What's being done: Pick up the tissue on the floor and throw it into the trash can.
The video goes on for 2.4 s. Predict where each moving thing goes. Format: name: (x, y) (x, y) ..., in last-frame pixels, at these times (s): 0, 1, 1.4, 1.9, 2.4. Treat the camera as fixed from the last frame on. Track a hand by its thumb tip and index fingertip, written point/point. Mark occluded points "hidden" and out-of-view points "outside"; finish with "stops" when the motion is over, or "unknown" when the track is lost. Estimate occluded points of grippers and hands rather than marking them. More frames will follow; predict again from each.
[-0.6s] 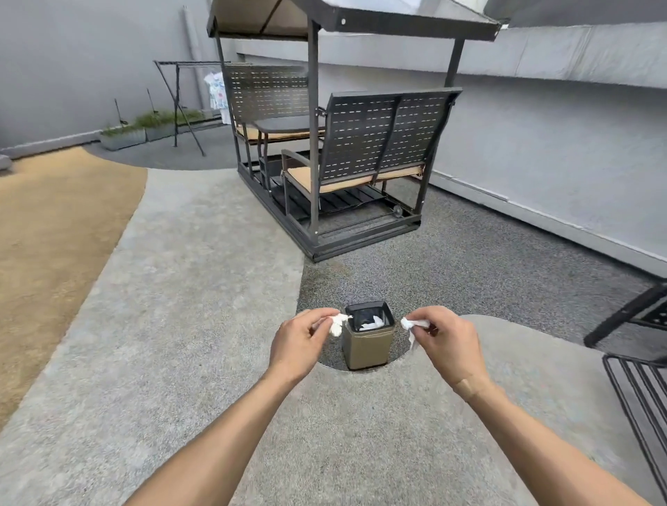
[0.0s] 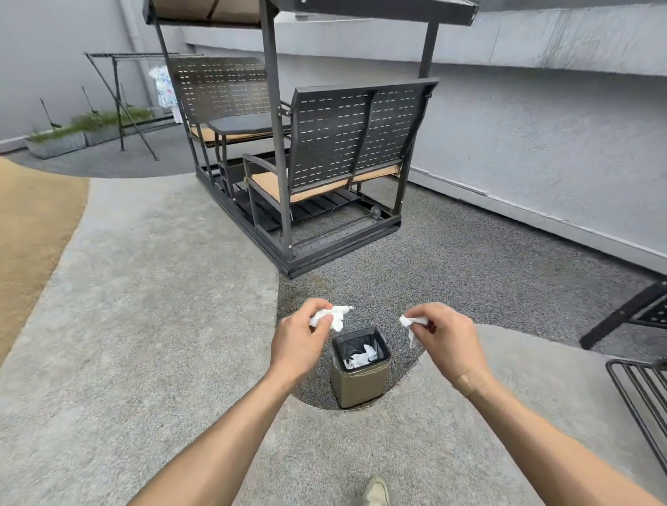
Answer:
crumpled white tissue: (333, 316) (355, 237) (343, 253) (348, 318) (350, 347)
crumpled white tissue: (411, 323) (389, 250) (370, 270) (372, 320) (368, 347)
left hand: (330, 316)/(333, 307) (354, 239)/(354, 233) (341, 256)/(341, 252) (348, 320)/(346, 317) (350, 348)/(347, 345)
right hand: (412, 327)/(406, 317) (389, 249)/(386, 246) (372, 270)/(368, 267) (373, 319)/(371, 318) (370, 346)/(368, 345)

